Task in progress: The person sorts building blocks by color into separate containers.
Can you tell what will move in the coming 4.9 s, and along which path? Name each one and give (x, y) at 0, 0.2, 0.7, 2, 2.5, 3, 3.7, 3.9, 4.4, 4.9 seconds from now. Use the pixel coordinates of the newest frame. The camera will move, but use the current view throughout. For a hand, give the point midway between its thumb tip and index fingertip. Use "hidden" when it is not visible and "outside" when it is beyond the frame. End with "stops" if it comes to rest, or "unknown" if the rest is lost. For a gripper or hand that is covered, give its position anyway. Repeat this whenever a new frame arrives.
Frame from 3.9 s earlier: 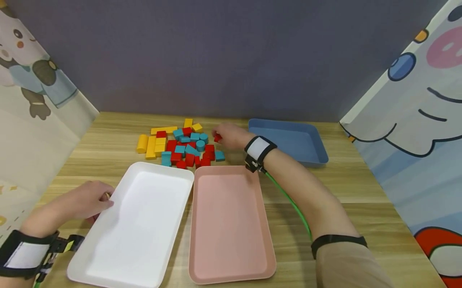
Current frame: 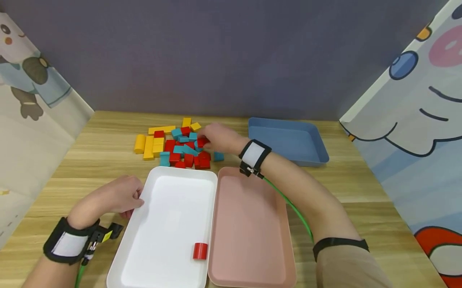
red square block: (203, 142) (182, 155) (148, 224) (156, 251) stops
red cube block: (204, 156) (204, 156) (204, 156) (204, 156) (204, 156) (203, 156) (203, 147) (194, 151) (168, 212) (172, 236)
right hand: (202, 146) (182, 162) (149, 226) (163, 201) (196, 154) (203, 158) (202, 152) (192, 158) (168, 216) (173, 239)

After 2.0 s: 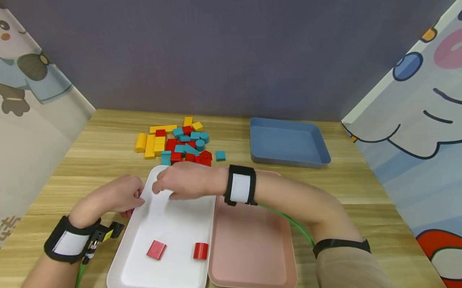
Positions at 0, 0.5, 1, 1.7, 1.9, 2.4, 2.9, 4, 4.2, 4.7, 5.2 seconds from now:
red cube block: (206, 155) (205, 155) (204, 155) (205, 147) (195, 151) (169, 212) (173, 236) (175, 230) stops
right hand: (165, 201) (197, 154) (205, 158) (203, 152) (194, 158) (169, 216) (173, 238) (192, 172) (202, 164) (204, 167) (206, 164)

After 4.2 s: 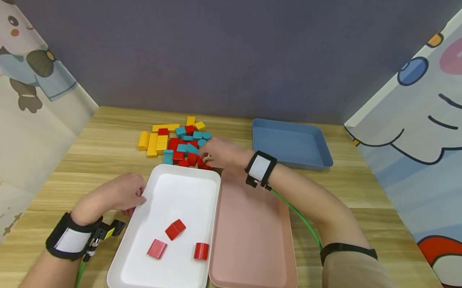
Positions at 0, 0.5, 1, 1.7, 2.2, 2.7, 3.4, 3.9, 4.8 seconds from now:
red cube block: (207, 166) (208, 164) (210, 161) (182, 189) (181, 210) stops
red rectangular block: (200, 162) (200, 162) (200, 162) (200, 162) (200, 162) (200, 162) (199, 161) (199, 161) (192, 156)
right hand: (203, 164) (206, 167) (208, 164) (178, 194) (180, 215) (179, 217) (188, 168) (197, 162) (189, 161)

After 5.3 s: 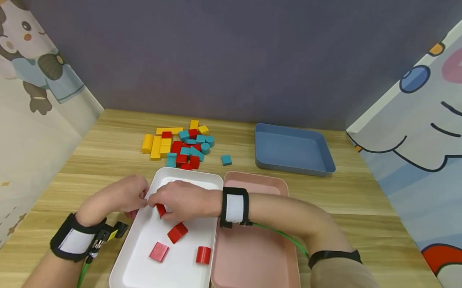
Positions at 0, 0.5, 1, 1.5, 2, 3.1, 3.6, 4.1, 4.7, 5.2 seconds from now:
red rectangular block: (161, 210) (162, 221) stops
red cube block: (194, 162) (194, 162) (194, 162) (194, 161) (194, 160) (200, 157) (178, 201) (177, 255) (181, 258) (182, 258)
right hand: (157, 212) (159, 226) (159, 216) (180, 169) (193, 163) (197, 163) (179, 206) (177, 258) (177, 261) (175, 207)

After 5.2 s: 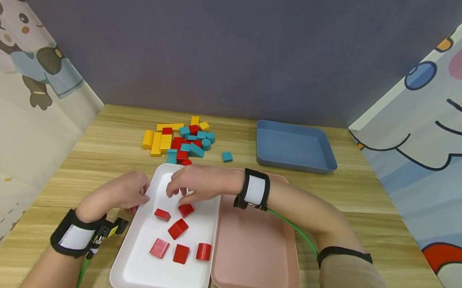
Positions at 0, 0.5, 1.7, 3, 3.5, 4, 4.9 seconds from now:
red cylinder block: (186, 162) (186, 162) (194, 151) (173, 209) stops
right hand: (175, 204) (185, 167) (189, 159) (172, 215) (170, 190) (178, 164) (186, 165)

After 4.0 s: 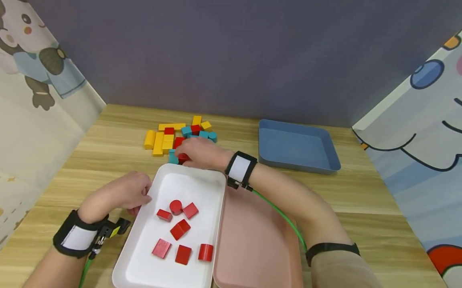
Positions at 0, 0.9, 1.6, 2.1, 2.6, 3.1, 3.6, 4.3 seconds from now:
red cube block: (183, 157) (190, 160) (194, 185) (204, 228) (202, 227) stops
right hand: (179, 164) (188, 165) (192, 195) (201, 232) (201, 233) (197, 222) (193, 157) (194, 133)

